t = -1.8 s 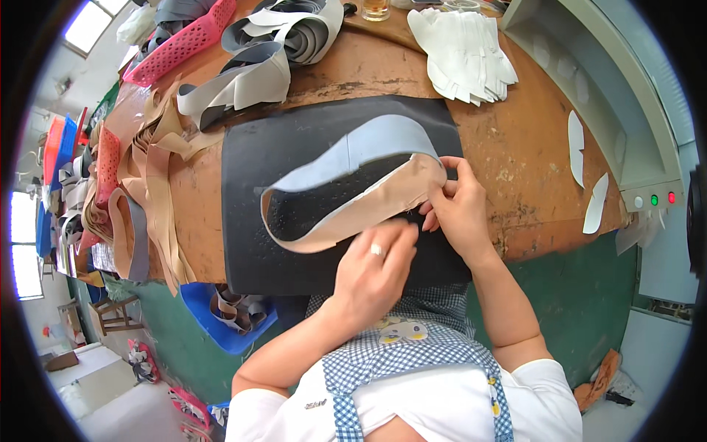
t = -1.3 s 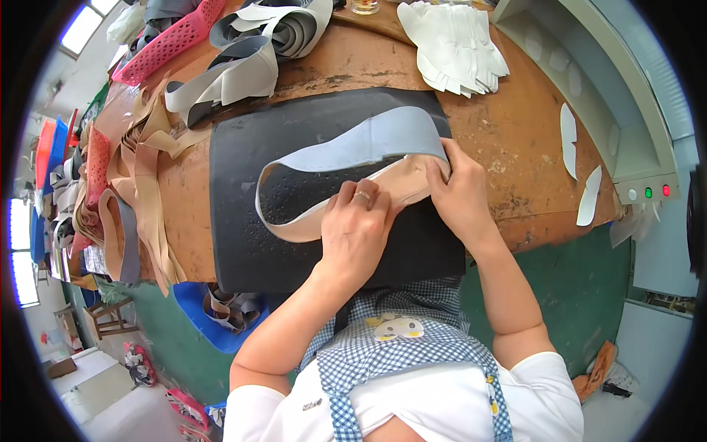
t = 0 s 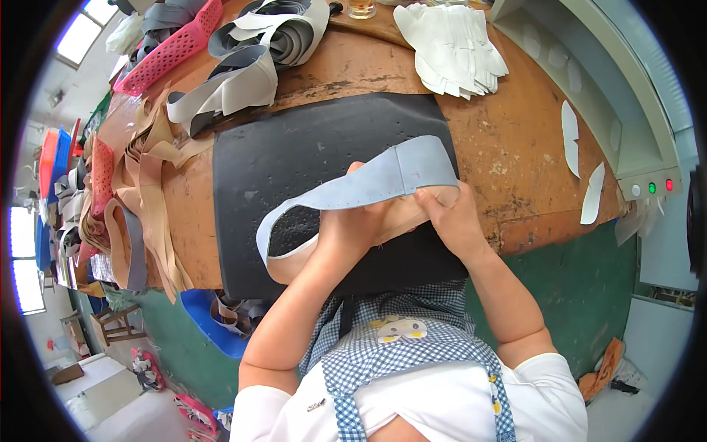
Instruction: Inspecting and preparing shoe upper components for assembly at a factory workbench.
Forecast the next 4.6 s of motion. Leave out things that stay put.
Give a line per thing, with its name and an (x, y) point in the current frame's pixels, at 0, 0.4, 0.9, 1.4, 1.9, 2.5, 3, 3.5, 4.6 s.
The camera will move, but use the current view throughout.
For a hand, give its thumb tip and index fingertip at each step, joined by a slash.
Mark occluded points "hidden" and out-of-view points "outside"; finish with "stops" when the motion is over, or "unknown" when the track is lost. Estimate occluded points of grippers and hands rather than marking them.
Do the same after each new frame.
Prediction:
light blue shoe upper with tan lining: (365, 186) (374, 231) (357, 152) (355, 211) (344, 213) (356, 215) (315, 205) (290, 229) (317, 210)
left hand: (385, 189)/(382, 177) (390, 204)/(375, 180) (387, 209)/(389, 184) (357, 286)/(362, 252) (307, 280)/(314, 257) (320, 274)/(312, 259) (276, 280)/(271, 271) (275, 305)/(276, 296) (317, 296)/(305, 272)
right hand: (415, 191)/(414, 185) (422, 189)/(423, 176) (416, 183)/(413, 171) (423, 190)/(440, 157) (382, 258)/(370, 234) (379, 261)/(364, 245) (341, 278)/(329, 267) (324, 285)/(308, 275) (339, 265)/(329, 258)

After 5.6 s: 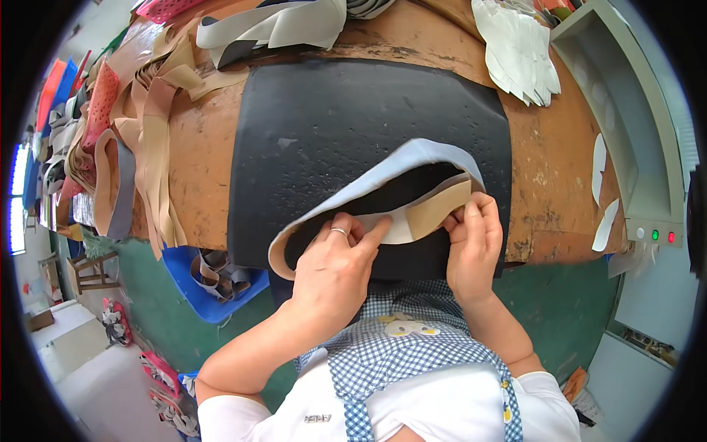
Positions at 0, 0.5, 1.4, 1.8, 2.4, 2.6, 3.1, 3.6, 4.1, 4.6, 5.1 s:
light blue shoe upper with tan lining: (381, 188) (372, 188) (376, 186) (377, 190) (392, 194) (375, 187) (378, 192) (374, 193) (371, 194) (370, 195) (362, 190)
left hand: (365, 255)/(383, 223) (374, 229)/(365, 243) (383, 250)/(384, 236) (366, 245)/(373, 238) (386, 247)/(387, 234) (385, 219)/(379, 226) (386, 239)/(371, 245) (377, 237)/(362, 241) (348, 238)/(336, 249) (345, 243)/(332, 251) (341, 242)/(326, 248)
right hand: (474, 207)/(464, 204) (407, 256)/(398, 227) (402, 243)/(406, 234) (394, 244)/(415, 219) (487, 219)/(460, 224) (430, 266)/(426, 240) (396, 274)/(409, 228) (377, 289)/(394, 232) (379, 289)/(390, 234) (377, 287)/(380, 237) (366, 282)/(359, 244)

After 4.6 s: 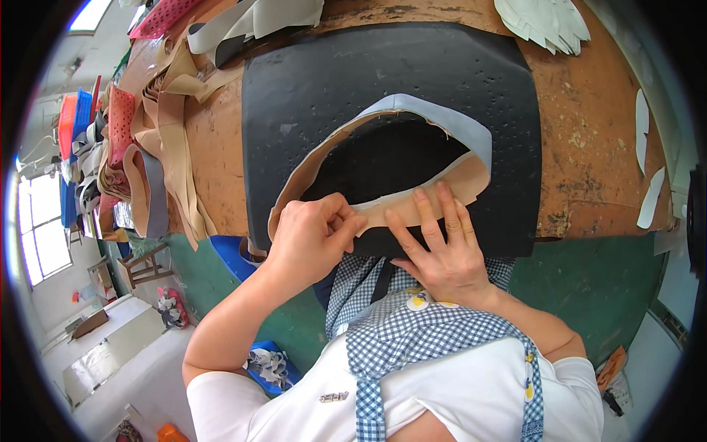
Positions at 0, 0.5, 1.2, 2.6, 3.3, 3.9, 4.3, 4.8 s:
light blue shoe upper with tan lining: (384, 168) (376, 163) (375, 163) (366, 163) (358, 157) (374, 157) stops
left hand: (360, 220)/(348, 229) (355, 219)/(343, 226) (345, 220)/(332, 220) (337, 213)/(320, 215) (329, 241)/(335, 226) (360, 246)/(370, 222) (360, 245)/(371, 222) (366, 248)/(375, 223)
right hand: (401, 262)/(396, 212) (391, 257)/(377, 220) (394, 249)/(372, 222) (377, 250)/(360, 222) (382, 222)/(369, 208) (407, 237)/(394, 216) (404, 238)/(390, 221) (399, 209)/(398, 206)

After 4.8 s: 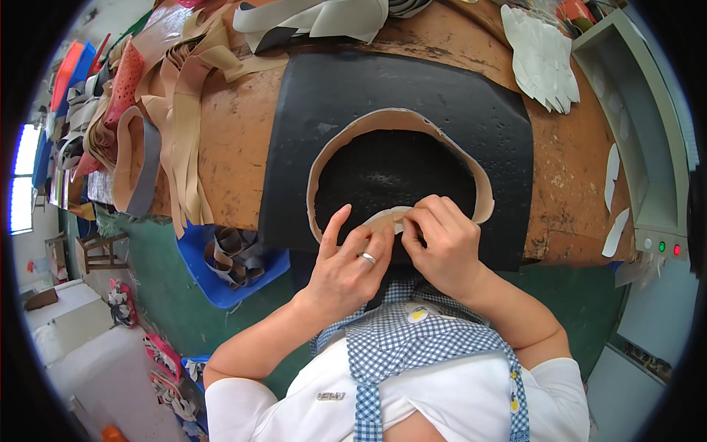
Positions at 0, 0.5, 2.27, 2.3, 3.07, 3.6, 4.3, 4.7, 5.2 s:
light blue shoe upper with tan lining: (398, 173) (397, 170) (400, 150) (402, 149) (427, 133) (432, 128) (437, 133) (452, 141) (408, 141)
left hand: (374, 256)/(390, 232) (377, 252)/(388, 232) (379, 218)/(395, 209) (381, 217)/(396, 208) (407, 209)/(406, 200) (417, 205)/(414, 199) (404, 207)/(402, 203) (391, 197)/(403, 201) (353, 209)/(374, 199)
right hand: (413, 222)/(415, 217) (413, 237)/(409, 224) (424, 219)/(422, 207) (425, 218)/(423, 207) (428, 197)/(426, 201) (435, 206)/(434, 208) (421, 215)/(414, 212) (418, 213)/(405, 204) (379, 213)/(379, 209)

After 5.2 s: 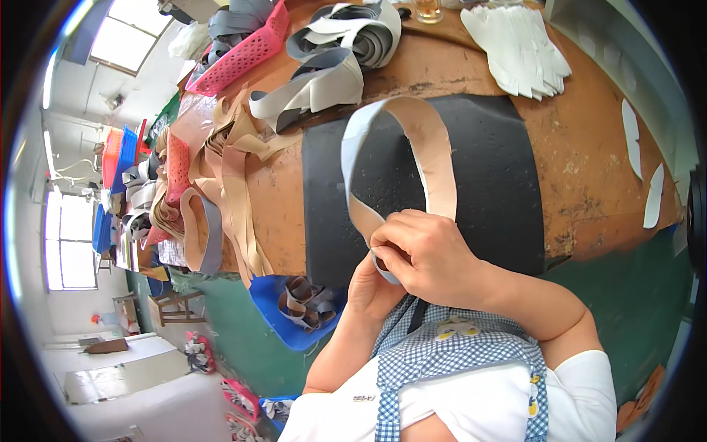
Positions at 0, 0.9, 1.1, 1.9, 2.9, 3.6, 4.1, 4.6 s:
light blue shoe upper with tan lining: (400, 182) (401, 195) (411, 177) (424, 180) (428, 180) (434, 194) stops
left hand: (371, 247)/(388, 236) (386, 253)/(401, 246) (370, 247)/(385, 238) (388, 242)/(395, 243) (395, 237)/(403, 239) (401, 245)/(407, 244) stops
right hand: (382, 248)/(382, 244) (382, 255)/(386, 244) (387, 239)/(395, 234) (411, 228)/(418, 220) (413, 244)/(407, 232) (406, 241)/(403, 232) stops

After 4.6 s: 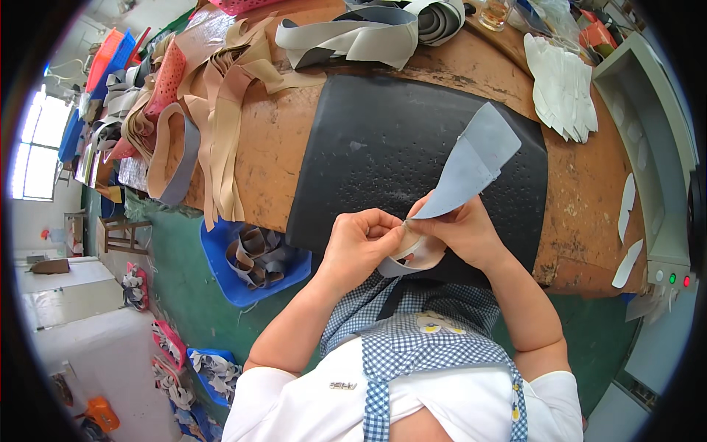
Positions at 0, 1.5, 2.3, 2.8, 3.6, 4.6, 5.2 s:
light blue shoe upper with tan lining: (453, 190) (446, 179) (436, 181) (438, 191) (423, 181) (456, 169) (462, 178)
left hand: (401, 230)/(401, 229) (391, 228)/(379, 234) (378, 237)/(379, 208) (376, 240)/(380, 208) (348, 223)/(373, 206) (400, 243)/(419, 224) (435, 263)/(448, 237)
right hand: (413, 223)/(409, 213) (408, 229)/(402, 215) (404, 238)/(395, 224) (409, 255)/(387, 234) (405, 270)/(404, 254) (505, 222)/(504, 207) (466, 273)/(460, 245)

